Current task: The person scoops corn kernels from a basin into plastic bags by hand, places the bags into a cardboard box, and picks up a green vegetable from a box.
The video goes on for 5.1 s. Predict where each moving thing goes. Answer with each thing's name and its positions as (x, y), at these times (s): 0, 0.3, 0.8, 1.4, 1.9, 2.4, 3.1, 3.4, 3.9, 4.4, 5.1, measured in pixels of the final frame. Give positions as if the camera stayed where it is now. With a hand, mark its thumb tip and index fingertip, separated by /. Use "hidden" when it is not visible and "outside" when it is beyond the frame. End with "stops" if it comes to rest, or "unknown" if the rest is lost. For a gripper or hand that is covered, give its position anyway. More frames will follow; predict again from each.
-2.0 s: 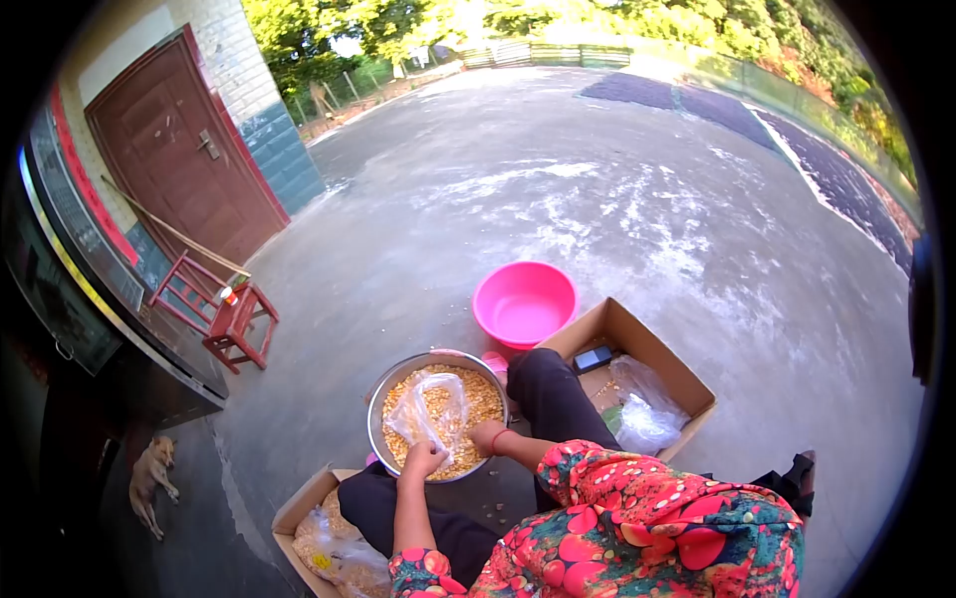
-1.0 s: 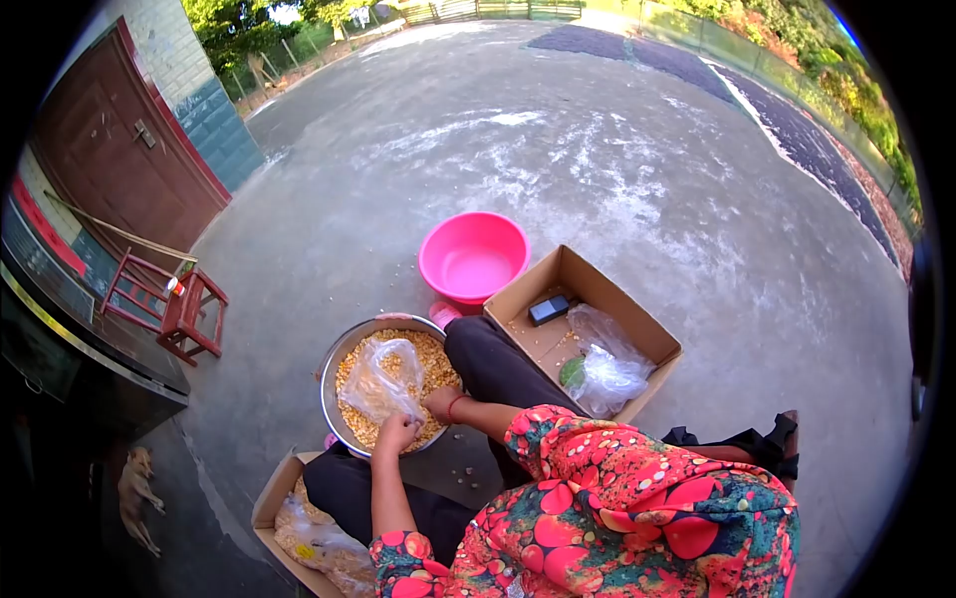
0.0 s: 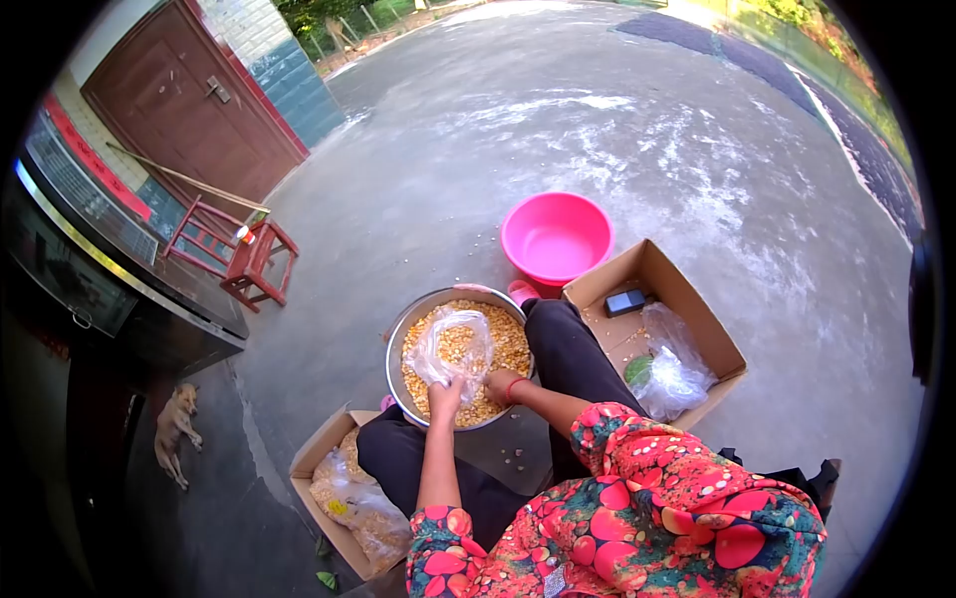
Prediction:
left hand: (465, 377)/(458, 379) (419, 379)/(420, 373) (445, 383)/(442, 383) (425, 381)/(430, 387) (413, 378)/(425, 379) (430, 383)/(429, 379) (434, 378)/(432, 374) (429, 372)/(432, 374) (426, 376)/(432, 376) (428, 380)/(434, 383) (435, 382)/(440, 387)
right hand: (489, 393)/(489, 392) (479, 386)/(476, 388) (480, 379)/(480, 383) (446, 362)/(438, 356) (482, 362)/(476, 361) (496, 362)/(495, 363) (481, 414)/(465, 410) (485, 414)/(471, 405) (480, 386)/(480, 389) (478, 371)/(475, 376) (487, 402)/(480, 397)

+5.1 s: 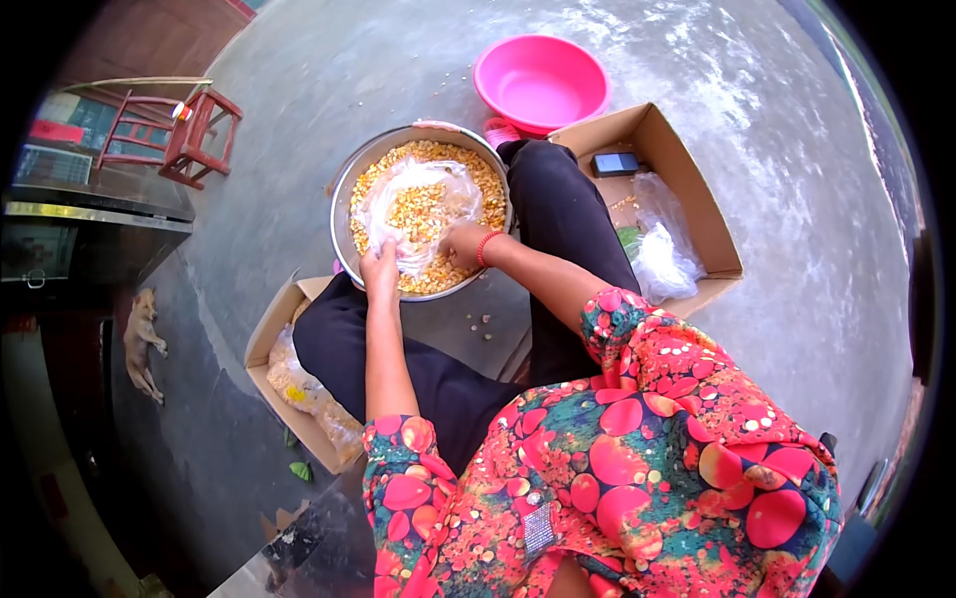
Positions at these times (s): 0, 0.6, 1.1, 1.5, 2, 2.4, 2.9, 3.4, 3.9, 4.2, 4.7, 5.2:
right hand: (454, 262)/(446, 255) (444, 258)/(448, 262) (447, 211)/(445, 213) (424, 221)/(416, 210) (452, 278)/(437, 266) (447, 265)/(451, 262) (440, 212)/(438, 219) (453, 254)/(457, 257) (452, 279)/(449, 271) (445, 246)/(444, 249) (426, 215)/(418, 210) (454, 257)/(447, 249)

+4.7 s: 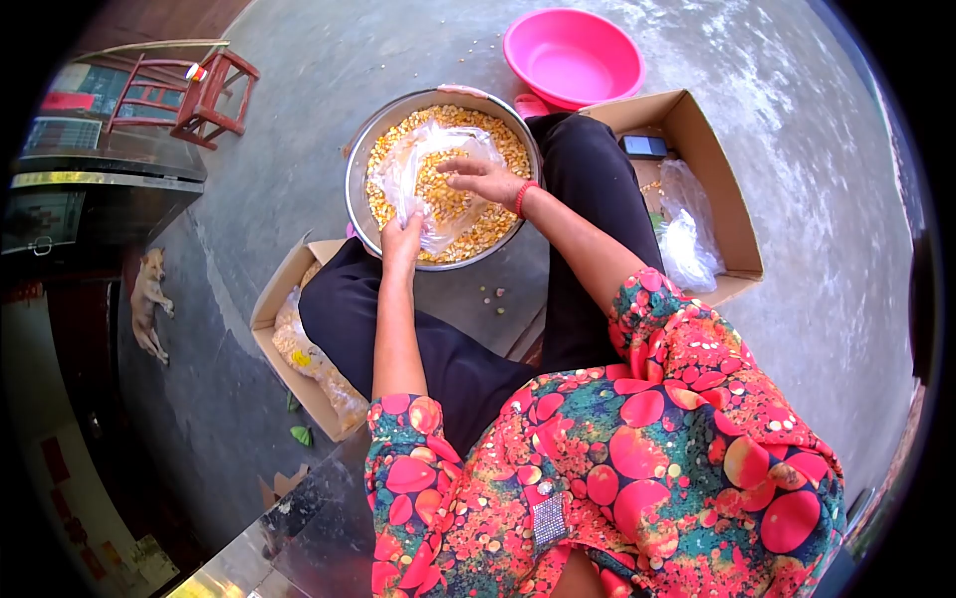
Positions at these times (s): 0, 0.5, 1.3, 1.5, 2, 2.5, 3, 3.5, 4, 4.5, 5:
clear plastic bag with corn kernels: (436, 179) (440, 178) (440, 178) (435, 182) (435, 183) (408, 168) (404, 170) (393, 173) (396, 167) (408, 176) (411, 165)
left hand: (418, 212)/(421, 215) (419, 211)/(423, 214) (423, 213)/(427, 221) (424, 215)/(425, 224) (409, 209)/(414, 209) (351, 198)/(358, 192) (315, 200)/(341, 203) (306, 200)/(329, 189) (349, 186)/(365, 190) (347, 193)/(364, 195) (392, 192)/(399, 171)
right hand: (447, 182)/(439, 176) (474, 228)/(467, 218) (465, 209)/(464, 209) (451, 179)/(437, 173) (484, 181)/(477, 172) (466, 137)/(452, 127) (482, 132)/(467, 122) (442, 119)/(425, 113) (464, 113)/(450, 106) (438, 193)/(441, 185) (449, 193)/(415, 183)

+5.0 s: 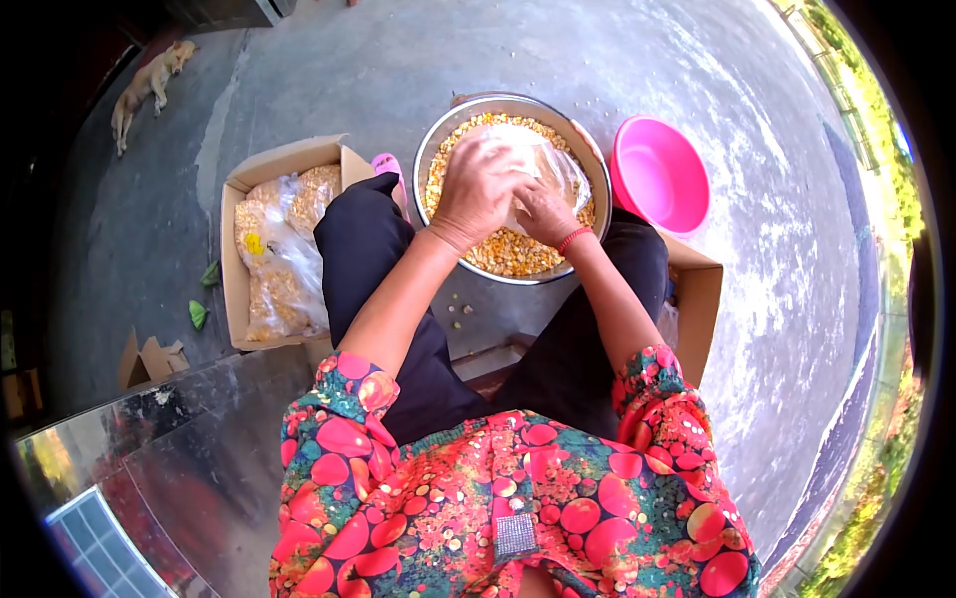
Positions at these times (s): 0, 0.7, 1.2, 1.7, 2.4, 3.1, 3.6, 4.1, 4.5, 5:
clear plastic bag with corn kernels: (526, 167) (515, 174) (522, 184) stops
left hand: (507, 179)/(531, 169) (476, 193)/(475, 167) (495, 194)/(497, 178) (471, 191)/(473, 168) (488, 176)/(457, 158) (488, 198)/(504, 188) (497, 209)/(480, 160) (476, 225)/(487, 174) (475, 226)/(484, 172) (483, 216)/(505, 185)
right hand: (522, 210)/(504, 180) (496, 232)/(483, 223) (497, 260)/(491, 255) (541, 213)/(532, 215) (542, 205)/(542, 181) (530, 251)/(530, 259) (512, 258)/(519, 248) (525, 219)/(519, 221) (536, 212)/(532, 214) (507, 262)/(514, 248)

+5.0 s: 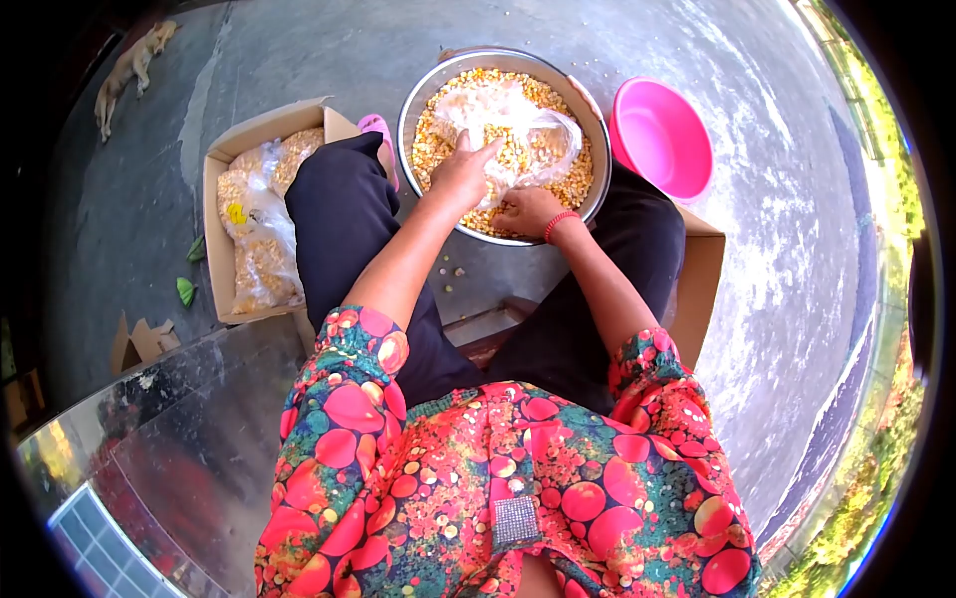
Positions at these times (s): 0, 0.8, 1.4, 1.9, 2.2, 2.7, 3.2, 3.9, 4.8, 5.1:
left hand: (472, 173)/(495, 141) (485, 181)/(477, 179) (491, 184)/(480, 181) (472, 185)/(477, 182) (474, 179)/(478, 179) (473, 176)/(466, 177) (461, 152)/(468, 128) (502, 185)/(511, 173) (480, 171)/(468, 176) (473, 155)/(468, 148)
right hand: (498, 222)/(506, 207) (513, 167)/(510, 155) (504, 221)/(505, 209) (522, 157)/(520, 139) (534, 186)/(530, 172) (528, 162)/(529, 168) (552, 190)/(555, 186) (518, 208)/(516, 210) (539, 169)/(537, 165) (559, 141)/(562, 135)

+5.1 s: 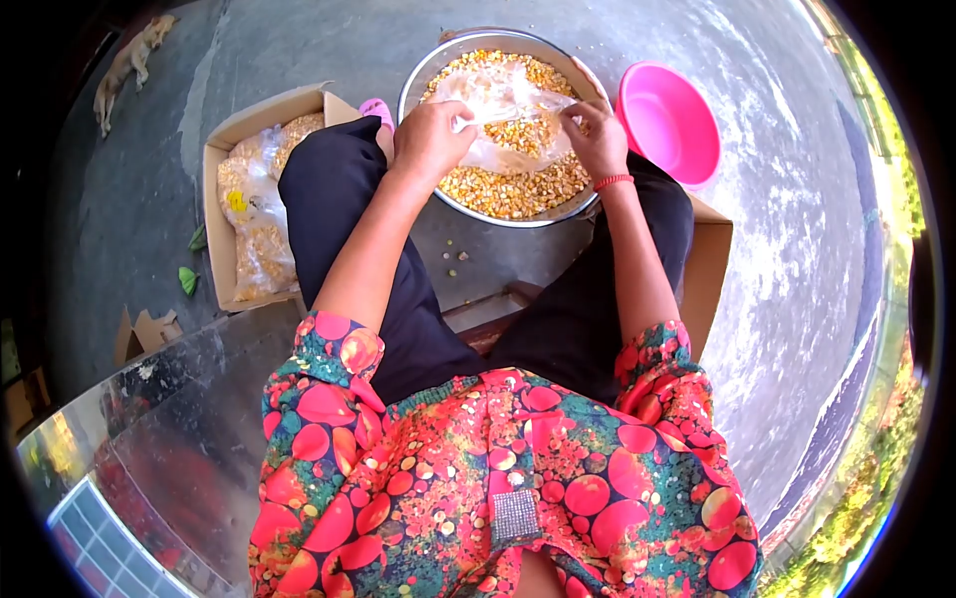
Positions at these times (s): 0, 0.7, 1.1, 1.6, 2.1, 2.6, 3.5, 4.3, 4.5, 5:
left hand: (474, 136)/(470, 129) (462, 120)/(460, 113) (461, 103)/(449, 100) (485, 145)/(444, 107) (465, 137)/(456, 129) (463, 130)/(453, 121) (477, 122)/(463, 119) (477, 128)/(465, 126) (477, 129)/(465, 125) (481, 152)/(465, 155)
right hand: (564, 122)/(567, 116) (590, 109)/(587, 101) (552, 155)/(549, 164) (492, 205)/(500, 187) (502, 192)/(497, 182) (536, 132)/(527, 119) (486, 205)/(487, 187) (530, 139)/(524, 127) (543, 139)/(537, 134) (571, 141)/(581, 137)

